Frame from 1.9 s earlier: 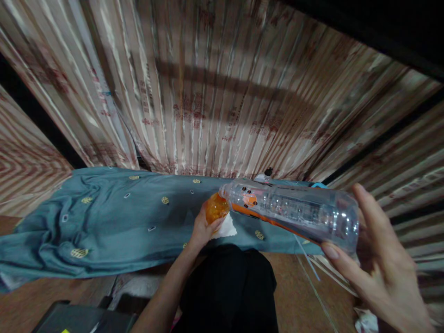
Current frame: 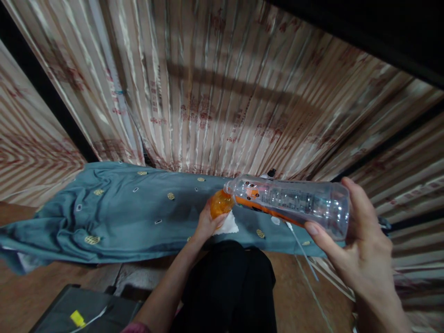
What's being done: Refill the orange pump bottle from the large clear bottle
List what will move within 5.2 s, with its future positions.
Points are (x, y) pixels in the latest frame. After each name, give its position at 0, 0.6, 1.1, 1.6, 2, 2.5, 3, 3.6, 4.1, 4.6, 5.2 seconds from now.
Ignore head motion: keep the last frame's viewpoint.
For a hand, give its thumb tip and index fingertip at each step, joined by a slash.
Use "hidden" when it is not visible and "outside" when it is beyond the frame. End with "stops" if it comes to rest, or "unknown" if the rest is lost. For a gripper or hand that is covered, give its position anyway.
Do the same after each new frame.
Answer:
right hand: (304, 223)/(345, 182) (305, 220)/(343, 176) (305, 218)/(340, 176) (306, 218)/(342, 174) (305, 218)/(338, 176) (308, 226)/(343, 179) (308, 224)/(341, 173) (308, 225)/(341, 174) (309, 224)/(340, 172) stops

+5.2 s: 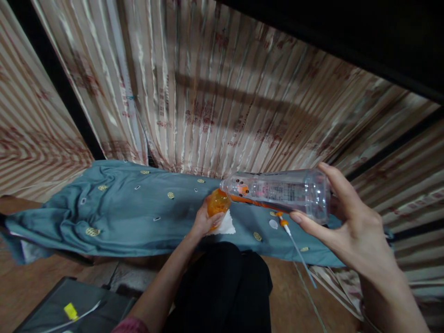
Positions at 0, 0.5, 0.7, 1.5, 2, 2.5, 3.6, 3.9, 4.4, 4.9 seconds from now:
large clear plastic bottle: (277, 191) (278, 191) (278, 191) (278, 191) (277, 190) (275, 191) (280, 182) (281, 180) (280, 176) (275, 203)
right hand: (295, 216)/(322, 167) (295, 215)/(321, 167) (295, 215)/(321, 166) (295, 214)/(320, 165) (295, 213)/(319, 164) (294, 214)/(321, 167) (299, 197)/(319, 154) (298, 191)/(317, 151) (298, 181)/(310, 147) (299, 217)/(303, 201)

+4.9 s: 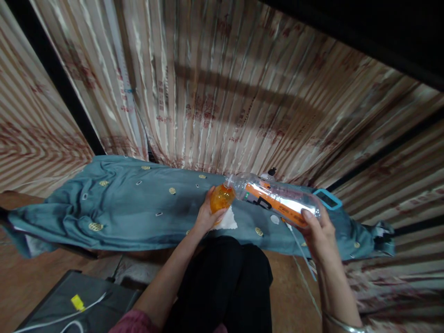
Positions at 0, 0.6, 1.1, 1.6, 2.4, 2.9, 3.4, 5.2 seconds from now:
large clear plastic bottle: (277, 199) (237, 223) (167, 212) (180, 185) stops
white bottle cap: (275, 219) (275, 219) (275, 219) (275, 219) (275, 218) (267, 184) (183, 163) (181, 168)
left hand: (224, 210)/(215, 188) (205, 222)/(190, 201) (180, 226)/(168, 220) (189, 199)/(173, 189) (188, 204)/(172, 195) unknown
right hand: (302, 213)/(306, 197) (257, 236)/(242, 233) (193, 231)/(183, 232) (267, 235)/(269, 231) (271, 218)/(277, 213) (259, 195)/(262, 181) (183, 174)/(184, 165) (264, 196)/(269, 192)

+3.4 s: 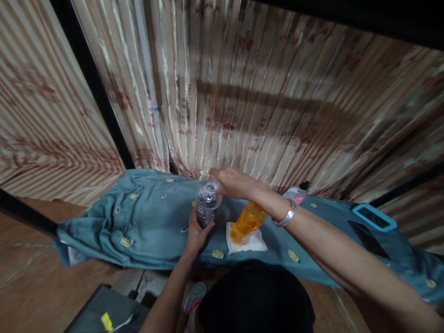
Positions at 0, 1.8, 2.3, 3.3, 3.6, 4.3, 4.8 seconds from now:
orange pump head with tube: hidden hidden (323, 237) (382, 214) outside (274, 186) (261, 196)
left hand: (212, 221)/(197, 206) (213, 221)/(193, 203) (210, 234)/(190, 218) (242, 241)/(229, 218) (241, 239)/(231, 221) (240, 239)/(230, 220) (256, 230)/(243, 207)
right hand: (211, 190)/(211, 180) (300, 213)/(304, 208) (320, 242)/(327, 242) unknown

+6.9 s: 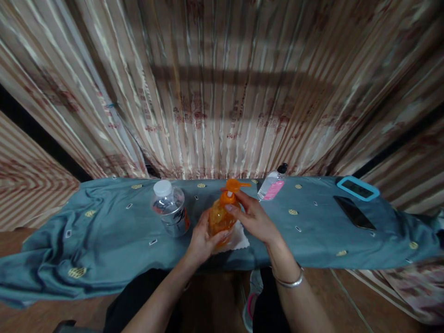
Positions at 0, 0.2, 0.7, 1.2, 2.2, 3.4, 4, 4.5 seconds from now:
orange translucent bottle: (221, 221) (221, 221) (221, 220) (222, 219) (221, 221) (221, 217) (214, 210) (217, 210)
orange pump head with tube: (230, 194) (229, 195) (228, 195) (228, 196) (227, 195) (228, 192) (214, 180) (223, 185)
white paper tissue: (238, 239) (238, 239) (238, 239) (238, 239) (238, 239) (238, 239) (219, 245) (260, 232)
left hand: (226, 230)/(217, 209) (226, 230)/(217, 209) (227, 230)/(217, 209) (227, 231)/(218, 209) (226, 231)/(217, 209) (228, 234)/(216, 206) (222, 224)/(208, 203) (222, 224)/(211, 203)
right hand: (222, 206)/(220, 197) (218, 207)/(226, 190) (221, 208)/(223, 191) (224, 206)/(220, 196) (219, 203)/(226, 193) (223, 202)/(227, 190) (222, 234)/(226, 225) (266, 220)/(269, 215)

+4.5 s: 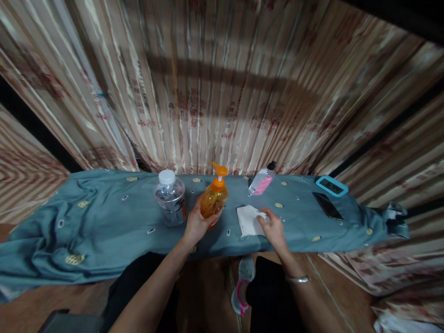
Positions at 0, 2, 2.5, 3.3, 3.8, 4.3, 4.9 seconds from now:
orange translucent bottle: (213, 201) (223, 202) (224, 204) (217, 211) (212, 204) (217, 206) (217, 193)
orange pump head with tube: (219, 179) (234, 184) (230, 185) (220, 182) (211, 174) (222, 183) (218, 171)
white paper tissue: (250, 220) (229, 205) (239, 211) (231, 225) (223, 240) (232, 222) (234, 232)
left hand: (218, 213)/(207, 194) (225, 217)/(214, 197) (234, 224)/(211, 192) (226, 220)/(212, 198) (223, 213)/(207, 193) (227, 218)/(209, 194) (224, 207)/(206, 185)
right hand: (256, 211)/(258, 206) (225, 203)/(238, 190) (239, 193)/(232, 188) (219, 212)/(216, 209) (226, 227)/(225, 223) (225, 227)/(233, 215) (215, 200)/(217, 195)

